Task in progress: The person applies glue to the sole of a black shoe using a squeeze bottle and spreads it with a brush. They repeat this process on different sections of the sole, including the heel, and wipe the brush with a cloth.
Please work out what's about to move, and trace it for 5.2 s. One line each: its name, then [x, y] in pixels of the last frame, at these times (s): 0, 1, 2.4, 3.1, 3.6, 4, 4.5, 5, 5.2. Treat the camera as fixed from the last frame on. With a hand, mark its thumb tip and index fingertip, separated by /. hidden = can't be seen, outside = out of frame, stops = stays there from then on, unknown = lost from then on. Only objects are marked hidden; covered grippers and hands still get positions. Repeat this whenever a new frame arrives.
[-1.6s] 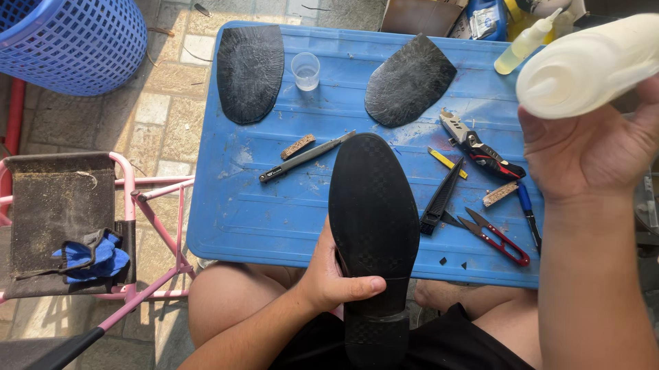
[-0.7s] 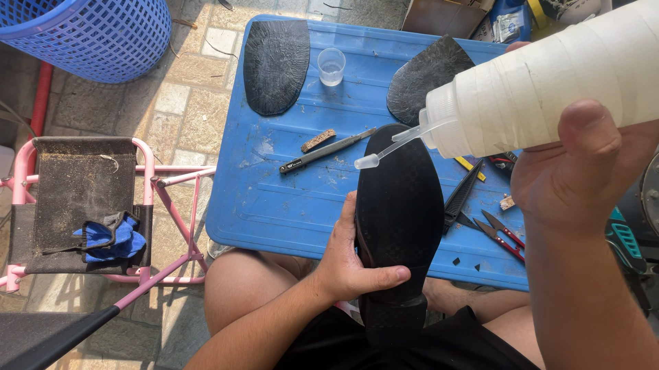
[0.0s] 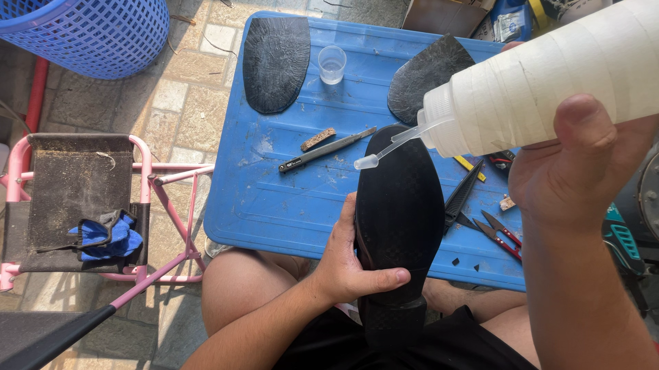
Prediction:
black shoe: [397, 236] [397, 236] [394, 234] [392, 231] [390, 230] [388, 226] stops
large white squeeze bottle: [551, 84] [567, 100] [576, 139] [583, 173] [582, 198] [576, 209] [567, 213] [546, 224] [552, 203]
left hand: [402, 278]/[368, 184] [401, 276]/[368, 184] [398, 274]/[371, 185] [397, 273]/[368, 183] [397, 270]/[365, 180] [396, 265]/[362, 177] [392, 260]/[357, 174] [397, 260]/[359, 174] [396, 258]/[364, 173]
right hand: [572, 113]/[573, 63] [587, 122]/[593, 79] [609, 159]/[591, 114] [611, 189]/[600, 132] [603, 211]/[588, 160] [593, 219]/[568, 161] [581, 230]/[569, 174] [550, 238]/[544, 183] [587, 221]/[546, 161]

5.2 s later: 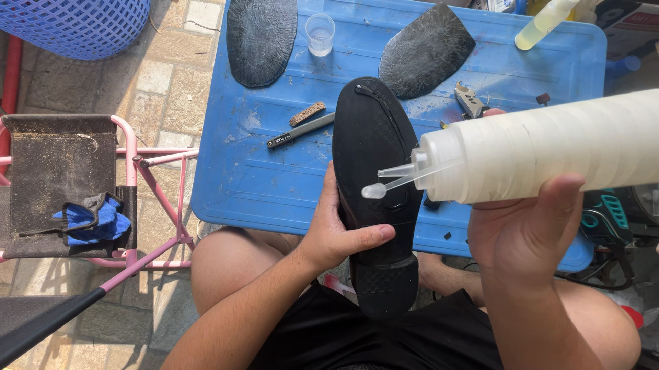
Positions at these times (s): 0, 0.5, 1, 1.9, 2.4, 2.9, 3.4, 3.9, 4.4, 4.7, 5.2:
black shoe: [378, 197] [362, 238] [359, 268] [378, 271] [378, 272] [377, 272] [376, 272] [376, 272] [374, 270] [370, 271] [367, 271]
large white squeeze bottle: [546, 149] [597, 102] [591, 41] [551, 72] stops
black plastic brush: [432, 203] [432, 203] [432, 203] [457, 167] [469, 166] [485, 162] [494, 173] [495, 200] [482, 208] [502, 200] [500, 222]
left hand: [387, 233]/[355, 149] [355, 258]/[382, 199] [354, 300]/[357, 211] [381, 314]/[378, 234] [378, 313]/[378, 236] [378, 316]/[379, 236] [378, 315]/[378, 234] [375, 316]/[376, 234] [374, 311]/[372, 227] [371, 310]/[369, 223] [368, 310]/[364, 223]
right hand: [579, 186]/[539, 128] [636, 111]/[540, 94] [607, 45]/[503, 65] [446, 158]/[472, 131] [460, 165]/[486, 140] [473, 162]/[508, 143] [485, 168]/[517, 159] [492, 196]/[526, 183] [474, 199]/[505, 201] [501, 197]/[532, 193] [502, 214]/[539, 216]

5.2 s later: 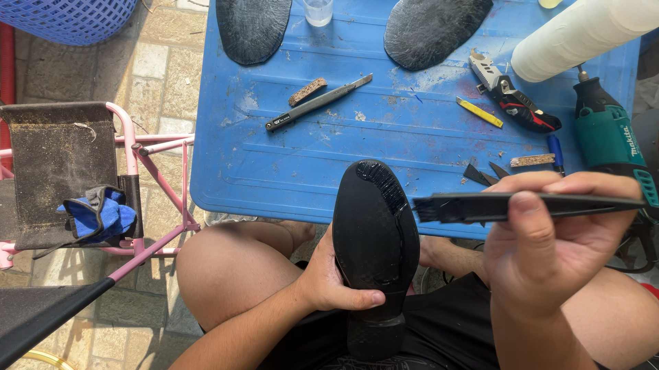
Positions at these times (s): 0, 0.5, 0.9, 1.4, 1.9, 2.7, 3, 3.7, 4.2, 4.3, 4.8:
black shoe: [376, 257] [370, 251] [366, 248] [364, 245] [362, 241] [357, 233] [357, 232] [349, 228] stops
black plastic brush: [527, 207] [494, 214] [502, 226] [501, 244] [500, 258] [528, 257] [493, 268] [475, 278] [484, 260] [517, 255] [497, 272]
left hand: [378, 298]/[371, 207] [371, 295]/[372, 211] [371, 290]/[383, 216] [369, 286]/[381, 218] [368, 281]/[372, 215] [369, 273]/[370, 215] [367, 271]/[364, 208] [362, 281]/[353, 202] [356, 281]/[358, 208] stops
right hand: [525, 196]/[566, 196] [491, 204]/[530, 204] [495, 213]/[537, 219] [491, 231]/[542, 228] [491, 246]/[540, 241] [507, 244]/[559, 247] [481, 255]/[536, 249] [460, 270]/[519, 268] [472, 248]/[527, 249] [501, 240]/[558, 247] [480, 257]/[540, 257]

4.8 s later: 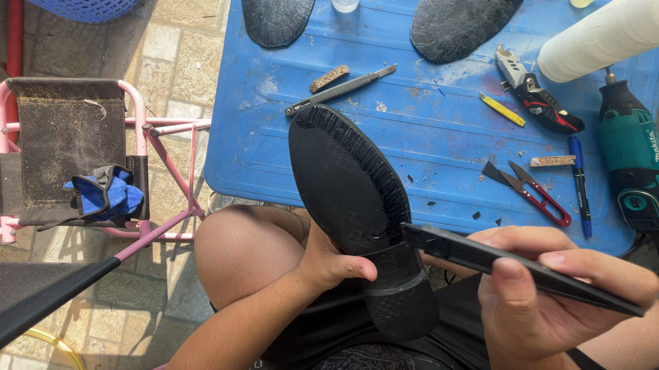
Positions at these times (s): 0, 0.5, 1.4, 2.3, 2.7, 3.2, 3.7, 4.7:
black shoe: [364, 220] [364, 222] [365, 238] [380, 247] [402, 245] [423, 222] [399, 185] [380, 179]
black plastic brush: [519, 270] [538, 252] [528, 233] [501, 232] [503, 226] [521, 213] [501, 259] [484, 134]
left hand: [369, 273]/[371, 200] [365, 272]/[379, 203] [304, 200]/[392, 205] [341, 207]/[373, 187] [369, 212]/[406, 208] [382, 349]/[351, 205] [347, 243]/[328, 155] [330, 218]/[346, 139]
right hand: [502, 254]/[564, 257] [528, 245]/[590, 246] [551, 215]/[526, 215] [503, 230]/[493, 240] [455, 264]/[481, 232] [480, 240]/[502, 213] [472, 266]/[486, 273] [464, 162]/[477, 130]

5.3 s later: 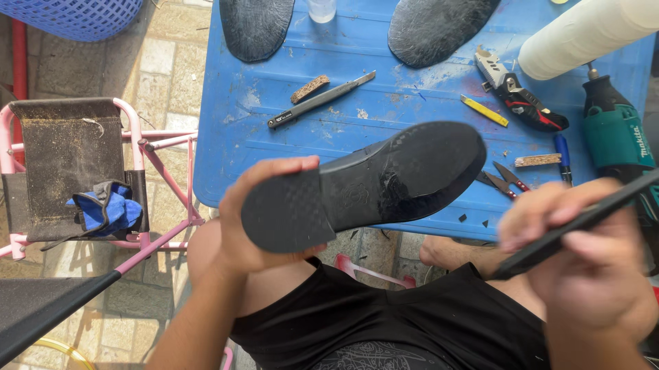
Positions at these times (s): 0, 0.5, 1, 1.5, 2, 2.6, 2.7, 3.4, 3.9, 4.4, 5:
black shoe: [362, 187] [404, 225] [366, 201] [348, 254] [373, 194] [335, 176] [315, 164] [339, 154] [333, 148] stops
large white squeeze bottle: [587, 33] [587, 33] [587, 33] [587, 33] [587, 33] [587, 33] [587, 33] [541, 80] [495, 127] [487, 127] [480, 139]
black plastic brush: [577, 226] [446, 270] [463, 244] [393, 217] [441, 205] [419, 183] [469, 173] [573, 74] [506, 186] [499, 185] [526, 197]
left hand: [324, 246]/[295, 164] [391, 336]/[344, 282] [320, 292]/[293, 213] [259, 241]/[311, 178] [316, 178]/[337, 129] [274, 154]/[377, 166] [249, 152]/[346, 138] [279, 141]/[358, 141] [271, 149]/[355, 138] stops
right hand: [572, 232]/[556, 228] [460, 266]/[443, 269] [469, 228]/[457, 242] [415, 227]/[382, 235] [432, 226]/[439, 216] [405, 204]/[406, 200] [455, 156]/[442, 172] [590, 26]/[560, 6] [528, 170]/[503, 134] [524, 167]/[486, 144] [477, 181]/[511, 130]

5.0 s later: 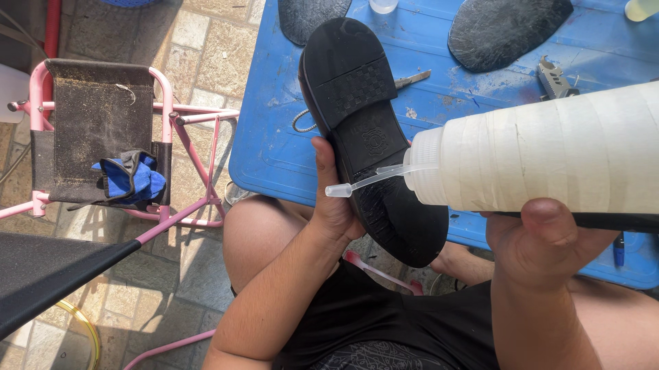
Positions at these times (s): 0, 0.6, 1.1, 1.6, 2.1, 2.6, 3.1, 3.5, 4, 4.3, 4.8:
black shoe: [373, 144] [369, 144] [368, 146] [356, 143] [342, 140] [349, 140] [327, 131] [324, 130] [321, 130] [329, 137] [372, 168]
large white squeeze bottle: [546, 154] [553, 145] [571, 151] [580, 179] [580, 198] [572, 159] [577, 202] [583, 215] [576, 227] [586, 168] [652, 51]
black plastic brush: [587, 221] [594, 212] [607, 215] [618, 241] [624, 257] [614, 221] [625, 262] [632, 274] [609, 284] [523, 241] [579, 141]
left hand: [312, 140]/[395, 135] [311, 140]/[393, 137] [302, 144]/[385, 128] [288, 138]/[377, 127] [273, 136]/[363, 118] [280, 136]/[369, 123] [257, 133]/[346, 111] [255, 133]/[343, 114] [255, 138]/[340, 115] [263, 139]/[350, 118] [310, 149]/[397, 147]
right hand: [535, 198]/[578, 149] [547, 186]/[560, 155] [571, 184]/[580, 146] [575, 218]/[585, 175] [577, 237]/[593, 195] [564, 198]/[574, 166] [582, 240]/[602, 196] [573, 249]/[599, 200] [563, 267]/[540, 202] outside/[573, 169] outside/[570, 69]

